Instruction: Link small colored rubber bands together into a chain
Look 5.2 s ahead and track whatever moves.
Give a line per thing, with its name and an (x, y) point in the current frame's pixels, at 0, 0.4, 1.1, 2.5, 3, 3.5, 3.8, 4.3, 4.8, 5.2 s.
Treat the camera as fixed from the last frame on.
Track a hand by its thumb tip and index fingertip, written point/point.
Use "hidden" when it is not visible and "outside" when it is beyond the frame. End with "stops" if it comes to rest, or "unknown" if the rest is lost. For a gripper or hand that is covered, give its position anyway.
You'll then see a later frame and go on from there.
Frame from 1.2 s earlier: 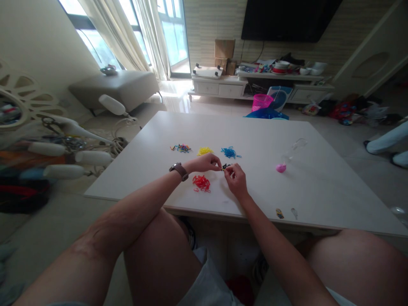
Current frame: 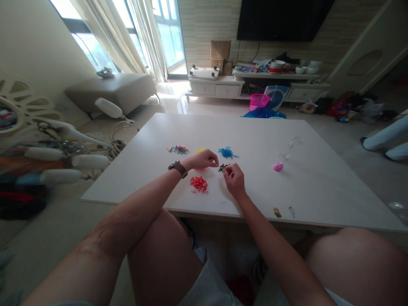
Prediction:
yellow rubber band: (219, 167) (200, 151) hidden hidden hidden hidden hidden hidden hidden hidden
left hand: (217, 166)/(217, 166) (199, 152)/(198, 152) (203, 144)/(208, 147) (219, 167)/(221, 166) (219, 170)/(218, 170) (213, 164)/(212, 164) (217, 168)/(216, 168) (214, 159)/(217, 158) (215, 155)/(218, 157) (220, 158)/(221, 159)
right hand: (225, 170)/(225, 173) (226, 170)/(225, 172) (225, 170)/(225, 172) (223, 169)/(222, 171) (224, 169)/(224, 171) (227, 168)/(226, 171) (225, 169)/(224, 171) (233, 151)/(233, 153) (216, 161)/(214, 160) (213, 164)/(211, 164)

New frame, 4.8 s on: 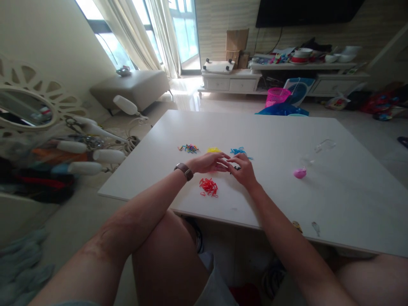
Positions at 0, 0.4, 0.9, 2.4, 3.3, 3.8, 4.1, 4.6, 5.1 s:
pink rubber band: (227, 161) (228, 161) (230, 159) (208, 163) hidden hidden hidden hidden hidden
left hand: (227, 157)/(230, 159) (232, 160)/(233, 161) (227, 161)/(227, 159) (206, 164)/(206, 164) (184, 152)/(185, 150) (181, 150)/(183, 148) (183, 150)/(181, 148) (187, 153)/(186, 150) (189, 154)/(188, 151)
right hand: (228, 163)/(226, 161) (224, 166)/(222, 166) (232, 159)/(232, 162) (231, 161)/(232, 165) stops

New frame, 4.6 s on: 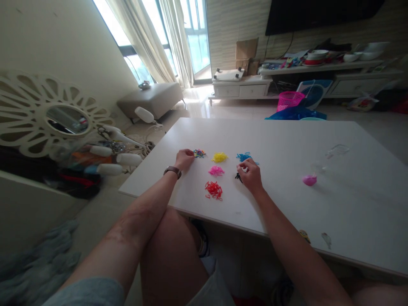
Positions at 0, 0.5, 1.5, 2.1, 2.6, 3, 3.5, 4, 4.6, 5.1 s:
yellow and black rubber bands: hidden hidden (230, 166) (234, 163) (245, 163) hidden hidden hidden hidden hidden
left hand: (195, 157)/(195, 155) (197, 158)/(196, 155) (230, 168)/(230, 163) (214, 157)/(213, 156) (211, 154)/(211, 152) (191, 151)/(191, 149) (194, 159)/(196, 154) (196, 159)/(198, 158) (195, 159)/(198, 157) (206, 157)/(207, 157)
right hand: (239, 165)/(239, 170) (239, 165)/(240, 170) (232, 168)/(231, 170) (237, 165)/(236, 167) (244, 163)/(244, 164) (247, 171)/(247, 172) (247, 167)/(248, 167) stops

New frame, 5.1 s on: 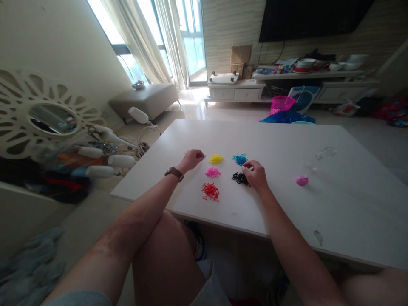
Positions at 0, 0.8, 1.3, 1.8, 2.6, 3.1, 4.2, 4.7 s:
yellow and blue rubber bands: (205, 157) (232, 164) (234, 166) (241, 163) hidden hidden hidden hidden
left hand: (203, 158)/(204, 159) (228, 163)/(229, 164) (233, 169)/(232, 169) (213, 157)/(213, 156) (190, 154)/(191, 152) (195, 160)/(196, 159) (199, 154)/(197, 153) (225, 165)/(226, 164)
right hand: (244, 167)/(244, 168) (236, 168)/(235, 169) (235, 168)/(233, 165) (242, 164)/(241, 166) (249, 159)/(249, 159) (250, 162)/(250, 163) (251, 163)/(250, 165) (232, 169)/(231, 168)

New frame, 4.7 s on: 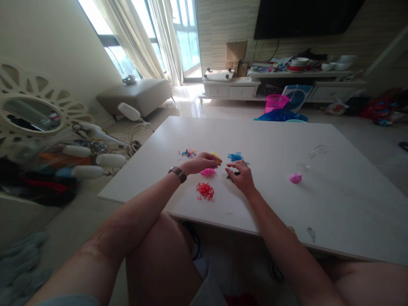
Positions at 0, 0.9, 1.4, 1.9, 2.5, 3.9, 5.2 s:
yellow rubber band: (221, 163) (228, 165) (229, 165) (209, 154) (207, 154) hidden hidden
left hand: (220, 164)/(221, 163) (227, 166)/(225, 165) (227, 167)/(227, 166) (212, 155)/(211, 155) (209, 157)/(207, 153) (224, 153)/(221, 154) (193, 162)/(195, 160)
right hand: (227, 168)/(226, 167) (233, 165)/(232, 169) (232, 165)/(232, 169) (230, 165)/(230, 164) (231, 166)/(231, 168) (244, 160)/(243, 162) (249, 164)/(248, 164)

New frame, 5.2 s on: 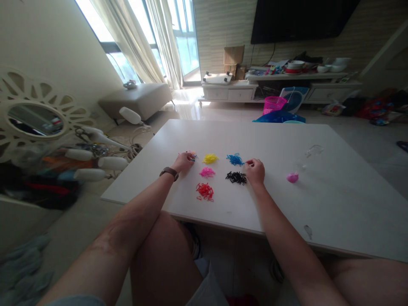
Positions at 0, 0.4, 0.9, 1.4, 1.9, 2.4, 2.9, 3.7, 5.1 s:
pink and blue rubber bands: hidden hidden (210, 158) (225, 165) (223, 163) (222, 166) (225, 167) (229, 162) hidden
left hand: (193, 164)/(194, 161) (193, 162)/(194, 162) (210, 157)/(209, 157) (226, 167)/(224, 164) (225, 165)/(222, 163) (225, 168)/(222, 166) (226, 170)/(225, 166) (222, 163)/(222, 163) (187, 160)/(187, 156)
right hand: (247, 164)/(247, 165) (247, 164)/(246, 165) (245, 161)/(243, 162) (227, 167)/(226, 165) (239, 161)/(238, 163) (238, 161)/(238, 161) (227, 168)/(226, 168) (239, 163)/(238, 165) (241, 170)/(240, 171)

